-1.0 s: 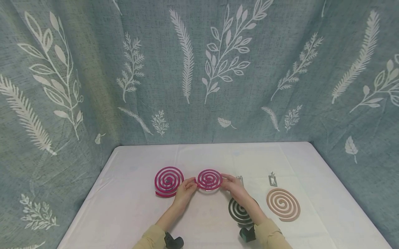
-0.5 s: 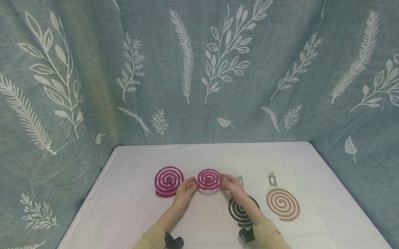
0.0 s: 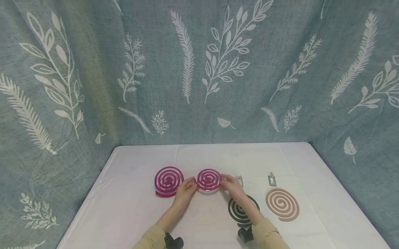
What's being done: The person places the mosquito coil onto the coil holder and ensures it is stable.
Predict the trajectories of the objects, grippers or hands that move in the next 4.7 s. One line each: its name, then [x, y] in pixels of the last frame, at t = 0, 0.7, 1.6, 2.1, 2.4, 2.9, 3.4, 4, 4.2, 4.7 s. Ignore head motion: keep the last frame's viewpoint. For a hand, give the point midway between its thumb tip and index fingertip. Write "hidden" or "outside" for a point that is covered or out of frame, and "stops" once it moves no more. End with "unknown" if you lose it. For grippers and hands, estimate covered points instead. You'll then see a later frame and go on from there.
left hand: [188, 179] [187, 182] [193, 190] [211, 194] [216, 198] [220, 201] [223, 204] stops
right hand: [212, 177] [214, 176] [230, 180] [245, 190] [250, 194] [251, 201] [248, 204] stops

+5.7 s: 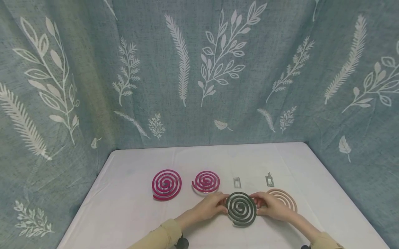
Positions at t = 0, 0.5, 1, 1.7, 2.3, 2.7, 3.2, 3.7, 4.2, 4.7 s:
dark green mosquito coil: [241, 208] [241, 200] [241, 191] [242, 179] [243, 173] [243, 171] [242, 171] [243, 174] stops
left hand: [221, 201] [219, 192] [219, 182] [218, 174] [220, 171] [220, 169] [221, 169] [221, 174] [222, 177] [222, 179]
right hand: [242, 202] [244, 196] [246, 187] [248, 177] [248, 173] [248, 171] [246, 171] [248, 173] stops

